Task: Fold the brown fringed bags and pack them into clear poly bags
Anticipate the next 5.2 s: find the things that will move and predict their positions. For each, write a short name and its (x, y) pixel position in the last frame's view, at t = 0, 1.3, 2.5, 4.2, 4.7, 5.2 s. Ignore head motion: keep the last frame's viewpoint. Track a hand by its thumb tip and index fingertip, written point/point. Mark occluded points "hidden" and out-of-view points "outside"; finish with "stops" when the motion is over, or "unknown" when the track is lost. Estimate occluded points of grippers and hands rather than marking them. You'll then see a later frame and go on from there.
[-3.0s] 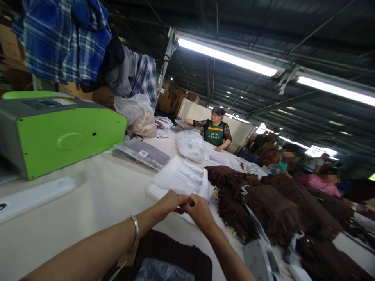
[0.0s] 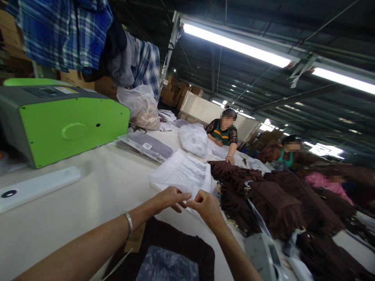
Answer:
clear poly bag with printed text: (182, 178) (185, 185) (190, 185) hidden outside (167, 255)
brown fringed bag with tag: (167, 253) (167, 253) (167, 253) hidden outside outside
left hand: (192, 198)/(191, 202) (170, 190)/(169, 192) (167, 171)/(165, 169) unknown
right hand: (189, 202)/(197, 207) (207, 210)/(203, 209) (225, 210)/(232, 210) unknown

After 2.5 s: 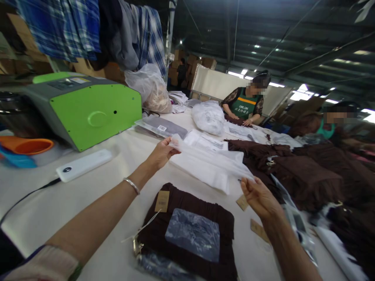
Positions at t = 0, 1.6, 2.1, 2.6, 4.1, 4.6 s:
clear poly bag with printed text: (206, 160) hidden (181, 234) (189, 215) (183, 206) (184, 207)
brown fringed bag with tag: (189, 233) hidden (183, 268) (185, 240) (184, 232) (187, 226)

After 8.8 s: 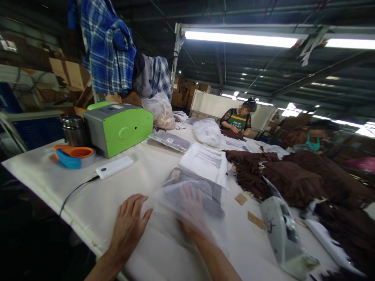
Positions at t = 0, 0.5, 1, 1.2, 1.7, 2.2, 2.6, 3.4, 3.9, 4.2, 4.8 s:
clear poly bag with printed text: (187, 211) (189, 217) (190, 223) (190, 222) (189, 229) (189, 229) (190, 224) (190, 212) (189, 209) stops
brown fringed bag with tag: (192, 195) (195, 202) (195, 202) (193, 205) stops
strip of clear tape: hidden hidden hidden hidden hidden hidden hidden hidden hidden (302, 241) (318, 257)
left hand: (149, 206)/(149, 196) (142, 220)/(144, 224) (154, 223)/(157, 216) (183, 223)/(189, 203) (164, 259)/(180, 238) (161, 264)/(169, 251) (143, 224)/(143, 226) (155, 192)/(154, 191) (194, 234)/(202, 213) (192, 231)/(201, 214) (192, 230)/(201, 214)
right hand: (178, 201)/(179, 189) (206, 271)/(204, 247) (242, 265)/(231, 241) (204, 241)/(203, 216) (201, 264)/(192, 246) (206, 265)/(202, 252) outside/(231, 269) (229, 228)/(230, 237) (286, 239)/(285, 243) (306, 236)/(301, 245) (326, 252)/(331, 264)

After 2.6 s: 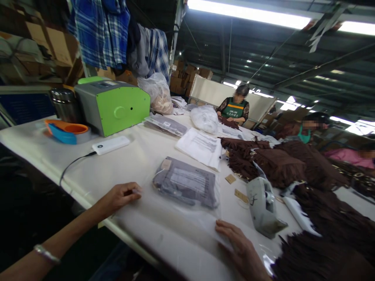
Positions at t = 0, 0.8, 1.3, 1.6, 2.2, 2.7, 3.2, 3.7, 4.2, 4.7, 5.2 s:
clear poly bag with printed text: (183, 195) (183, 188) (181, 185) (179, 183) (179, 184) (181, 185) (184, 189) (184, 190) (182, 187) stops
strip of clear tape: hidden hidden hidden (278, 210) (289, 220) (258, 226) (204, 192) (207, 180) (203, 190) stops
left hand: (140, 194)/(140, 196) (151, 169)/(150, 169) (186, 205)/(194, 188) (184, 202)/(194, 189) (185, 202)/(193, 188) (187, 204)/(195, 189) (192, 213)/(195, 188) (193, 212)/(195, 188) (194, 188)/(194, 191) (201, 199)/(204, 198) (200, 199)/(199, 201)
right hand: (221, 249)/(216, 230) (217, 201)/(218, 207) (265, 208)/(264, 211) (282, 206)/(276, 213) (296, 216)/(298, 225) (261, 232)/(262, 237) (209, 200)/(207, 200) (210, 178)/(206, 178) (216, 199)/(209, 190) (212, 198)/(206, 190) (208, 202)/(202, 192)

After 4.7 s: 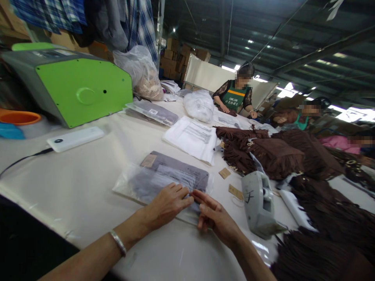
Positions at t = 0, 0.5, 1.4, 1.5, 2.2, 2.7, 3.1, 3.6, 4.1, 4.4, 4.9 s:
clear poly bag with printed text: (165, 186) (166, 185) (167, 190) (168, 190) (162, 182) (164, 180) (162, 180) (157, 176) stops
left hand: (188, 203)/(191, 201) (186, 203)/(186, 205) (186, 204)/(186, 205) (186, 204)/(186, 205) (179, 195)/(188, 199) (155, 190)/(161, 188) (150, 194)/(157, 188) (239, 202)/(247, 202) (266, 189)/(270, 188) stops
right hand: (200, 204)/(194, 192) (195, 209)/(190, 194) (217, 164)/(213, 150) (208, 172)/(209, 153) (247, 182)/(244, 176) (273, 192)/(273, 196) (279, 203)/(271, 186) (273, 199)/(270, 188) (277, 196)/(271, 189) (275, 199)/(273, 188) (275, 198)/(268, 190)

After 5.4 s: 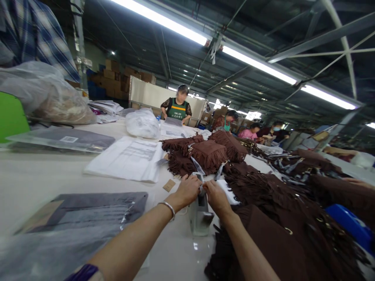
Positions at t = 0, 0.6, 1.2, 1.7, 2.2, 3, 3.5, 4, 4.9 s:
clear poly bag with printed text: (70, 233) (70, 233) (70, 233) (70, 233) (70, 233) (88, 235) (113, 234) (112, 235) (109, 230)
strip of clear tape: (202, 186) (207, 209) (199, 236) (201, 276) (202, 256) (203, 232) (118, 241) outside (4, 250)
left hand: (199, 189)/(202, 186) (199, 190)/(202, 186) (198, 190)/(202, 187) (198, 191)/(204, 179) (139, 233)/(153, 213) outside outside outside outside
right hand: (207, 187)/(203, 190) (294, 269)/(273, 257) (323, 231)/(316, 235) outside unknown

